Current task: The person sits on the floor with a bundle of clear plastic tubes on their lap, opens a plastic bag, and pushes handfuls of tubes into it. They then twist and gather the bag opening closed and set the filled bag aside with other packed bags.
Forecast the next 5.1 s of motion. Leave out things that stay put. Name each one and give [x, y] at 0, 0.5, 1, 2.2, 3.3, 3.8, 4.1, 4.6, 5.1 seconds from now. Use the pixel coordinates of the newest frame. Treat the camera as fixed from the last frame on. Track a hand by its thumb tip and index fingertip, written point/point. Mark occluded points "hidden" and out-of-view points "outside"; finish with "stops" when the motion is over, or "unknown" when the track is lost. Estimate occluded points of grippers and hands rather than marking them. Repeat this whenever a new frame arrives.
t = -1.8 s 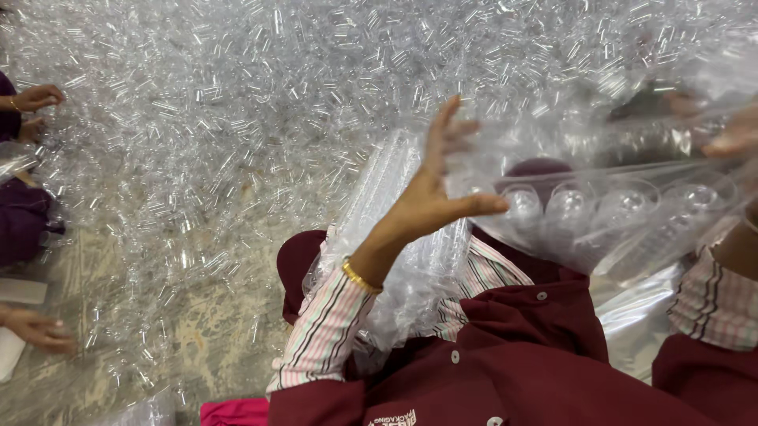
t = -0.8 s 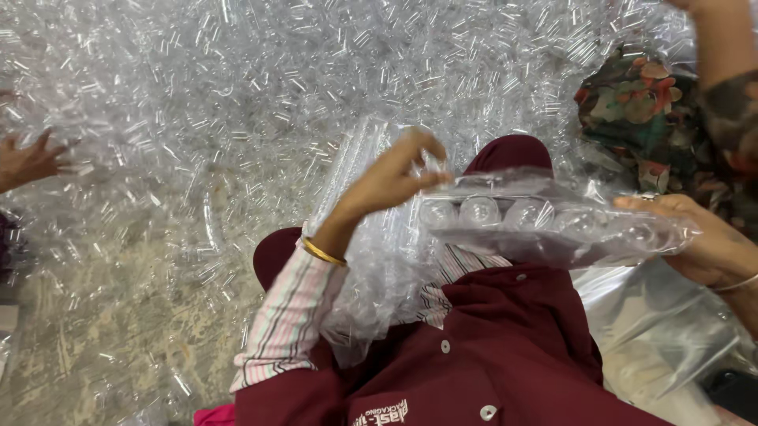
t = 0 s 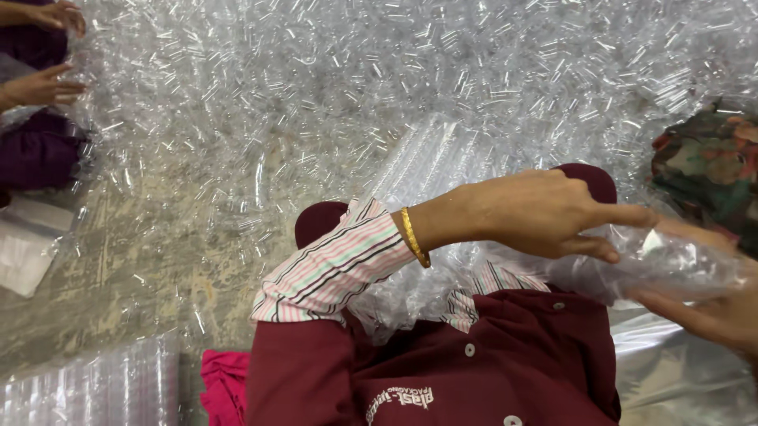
clear plastic bag of tubes: [628, 263] [595, 188] [152, 238] outside stops
left hand: [611, 263]/[645, 221] [530, 240]/[502, 153] [96, 272]/[42, 270] outside [250, 84]/[248, 96] unknown
right hand: [665, 244]/[648, 248] [649, 178]/[646, 163] [542, 180]/[527, 157] [529, 203]/[514, 187] unknown

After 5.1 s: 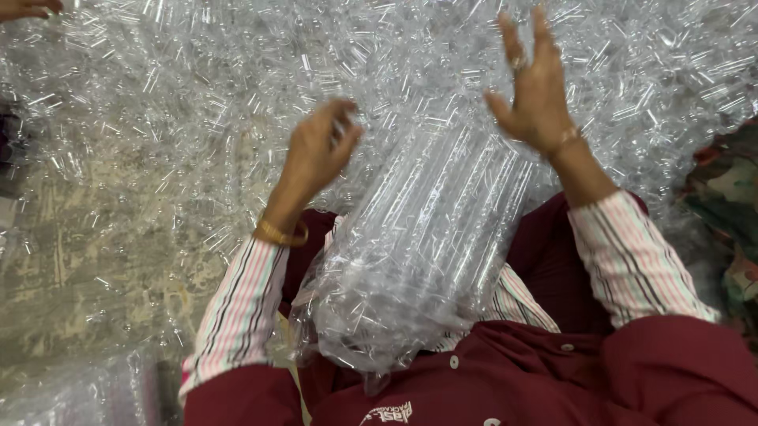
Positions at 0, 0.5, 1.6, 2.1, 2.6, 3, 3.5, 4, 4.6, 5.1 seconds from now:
clear plastic bag of tubes: [415, 243] [408, 249] outside [393, 403] [392, 321] outside outside outside stops
left hand: [358, 130]/[354, 111] [288, 254]/[275, 218] outside [299, 379]/[295, 365] [342, 373]/[312, 352] outside outside outside [166, 354]/[151, 360] [324, 319]/[305, 292]
right hand: [485, 89]/[510, 21] [443, 214]/[422, 183] [514, 388]/[535, 397] [476, 287]/[501, 314] [488, 243]/[477, 260] [479, 233]/[492, 256] [479, 228]/[488, 246] [425, 217]/[377, 175] [407, 205]/[400, 185] [414, 295]/[417, 257]

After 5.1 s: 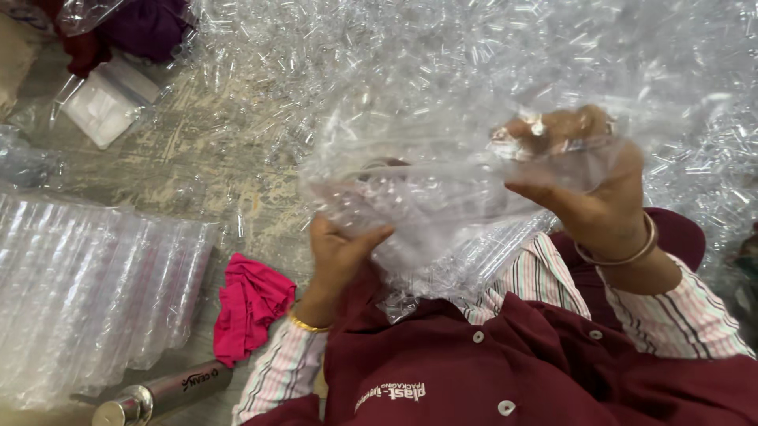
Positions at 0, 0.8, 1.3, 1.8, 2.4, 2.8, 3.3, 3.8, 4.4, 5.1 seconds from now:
clear plastic bag of tubes: [444, 189] [446, 309] [466, 333] [445, 328] [452, 327] [451, 291] [425, 262] [87, 199] [45, 284] [44, 286]
left hand: [390, 232]/[381, 209] [313, 339]/[315, 333] [357, 393]/[394, 349] [262, 357]/[253, 346] [347, 289]/[340, 283] [435, 358]/[459, 275] [391, 290]/[369, 237] [85, 287]/[22, 262] outside [12, 330]/[40, 342]
right hand: [510, 183]/[522, 154] [560, 268]/[553, 243] [564, 258]/[563, 248] [617, 240]/[590, 237] [514, 275]/[516, 301] [509, 249]/[497, 262] [510, 222]/[521, 239] [522, 208]/[529, 229] [521, 207]/[525, 225] [500, 208]/[507, 226]

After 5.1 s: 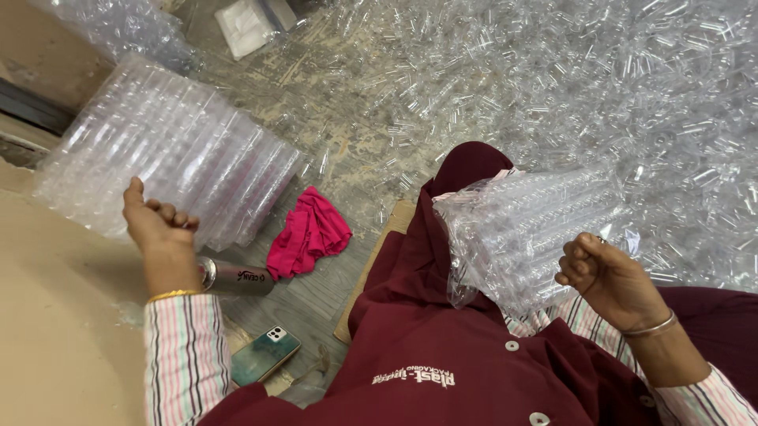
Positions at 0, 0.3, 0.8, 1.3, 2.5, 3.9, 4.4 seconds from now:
clear plastic bag of tubes: [163, 154] [163, 154] [162, 146] [224, 143] stops
clear plastic bag of tubes: [529, 234] [529, 234] [529, 234] [529, 234] [510, 185] [486, 300] [513, 278]
left hand: [133, 181]/[148, 199] [16, 187]/[43, 174] [92, 167]/[102, 186] [96, 159]/[75, 158] [427, 208]/[416, 164] [410, 257]/[394, 268] [436, 297]/[442, 237]
right hand: [586, 237]/[586, 258] [591, 241]/[592, 262] [584, 243]/[584, 264] [566, 252]/[565, 252] [557, 213]/[575, 182] [570, 281]/[565, 313] [597, 289]/[583, 292]

